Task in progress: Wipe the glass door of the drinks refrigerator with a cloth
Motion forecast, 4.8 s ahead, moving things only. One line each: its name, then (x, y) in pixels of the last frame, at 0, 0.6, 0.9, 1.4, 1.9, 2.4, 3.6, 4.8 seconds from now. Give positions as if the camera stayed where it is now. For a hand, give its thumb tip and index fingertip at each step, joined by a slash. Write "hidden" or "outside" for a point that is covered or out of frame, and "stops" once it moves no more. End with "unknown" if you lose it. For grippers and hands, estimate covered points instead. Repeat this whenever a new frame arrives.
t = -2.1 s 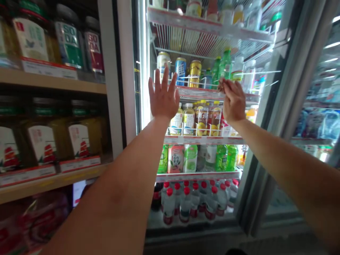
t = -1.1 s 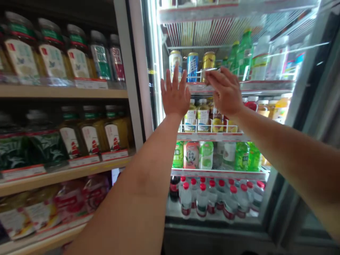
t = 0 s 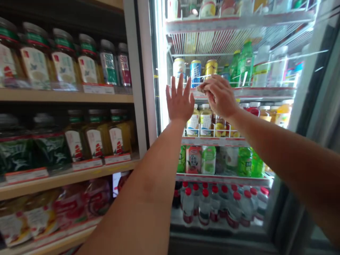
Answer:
small beige patterned cloth: (202, 88) (199, 87) (205, 82) (207, 76) (198, 87) (220, 68) (222, 86) hidden
right hand: (208, 90)/(200, 89) (202, 83)/(195, 84) (205, 84)/(200, 83) (204, 85)/(199, 83) (204, 88)/(197, 85) (215, 82)/(207, 73) (224, 99)/(214, 92) unknown

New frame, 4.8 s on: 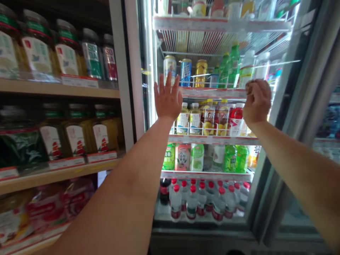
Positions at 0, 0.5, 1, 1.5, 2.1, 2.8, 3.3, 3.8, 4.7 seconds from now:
small beige patterned cloth: hidden (266, 99) (290, 90) (259, 88) (223, 86) (199, 89) (204, 71) (189, 90) (212, 65)

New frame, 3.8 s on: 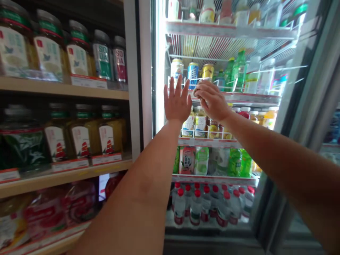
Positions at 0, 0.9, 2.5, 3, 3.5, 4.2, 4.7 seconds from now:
small beige patterned cloth: (198, 92) (221, 69) (253, 103) (290, 100) (266, 99) (233, 98) (215, 89)
right hand: (206, 92)/(195, 92) (218, 78)/(208, 73) (262, 105)/(251, 100) (283, 109)/(277, 103) unknown

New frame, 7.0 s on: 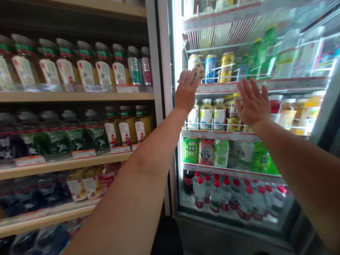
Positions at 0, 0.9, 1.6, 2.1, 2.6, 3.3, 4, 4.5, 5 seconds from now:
small beige patterned cloth: (194, 72) (227, 97) (222, 98) (228, 75) (207, 79) (200, 81) (197, 86) (196, 86) (195, 90)
left hand: (192, 89)/(201, 77) (218, 95)/(229, 89) (211, 91)/(219, 83) (222, 87)/(229, 79) (209, 94)/(218, 83) (203, 91)/(203, 88) (204, 92)/(212, 87) (204, 100)/(219, 86) (199, 103)/(210, 92)

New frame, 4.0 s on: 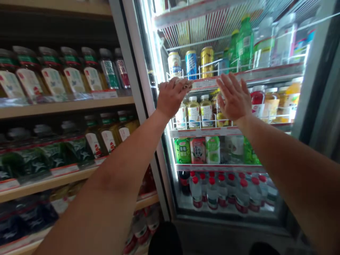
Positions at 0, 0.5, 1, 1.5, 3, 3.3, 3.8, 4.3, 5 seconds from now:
small beige patterned cloth: (176, 85) (176, 85) (175, 89) (176, 95) (203, 92) (195, 87) (185, 101) (179, 72) (185, 68)
left hand: (185, 91)/(193, 84) (186, 99)/(199, 83) (182, 102)/(191, 90) (174, 100)/(186, 93) (200, 93)/(214, 89) (195, 96)/(204, 90) (182, 104)/(193, 99) (187, 89)/(201, 80) (192, 85)/(206, 77)

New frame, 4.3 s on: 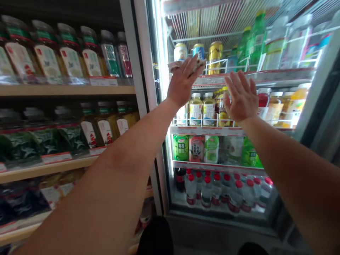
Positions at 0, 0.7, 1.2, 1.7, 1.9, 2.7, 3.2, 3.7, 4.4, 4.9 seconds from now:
small beige patterned cloth: (186, 65) (192, 61) (199, 77) (178, 97) (167, 90) (197, 96) (204, 82) (182, 65) (158, 87) (195, 113)
left hand: (192, 84)/(208, 76) (198, 80)/(213, 73) (197, 88)/(213, 82) (177, 107)/(192, 106) (169, 106)/(182, 102) (193, 102)/(209, 101) (204, 96)/(214, 96) (191, 86)/(203, 80) (166, 107)/(180, 103) (188, 115)/(201, 117)

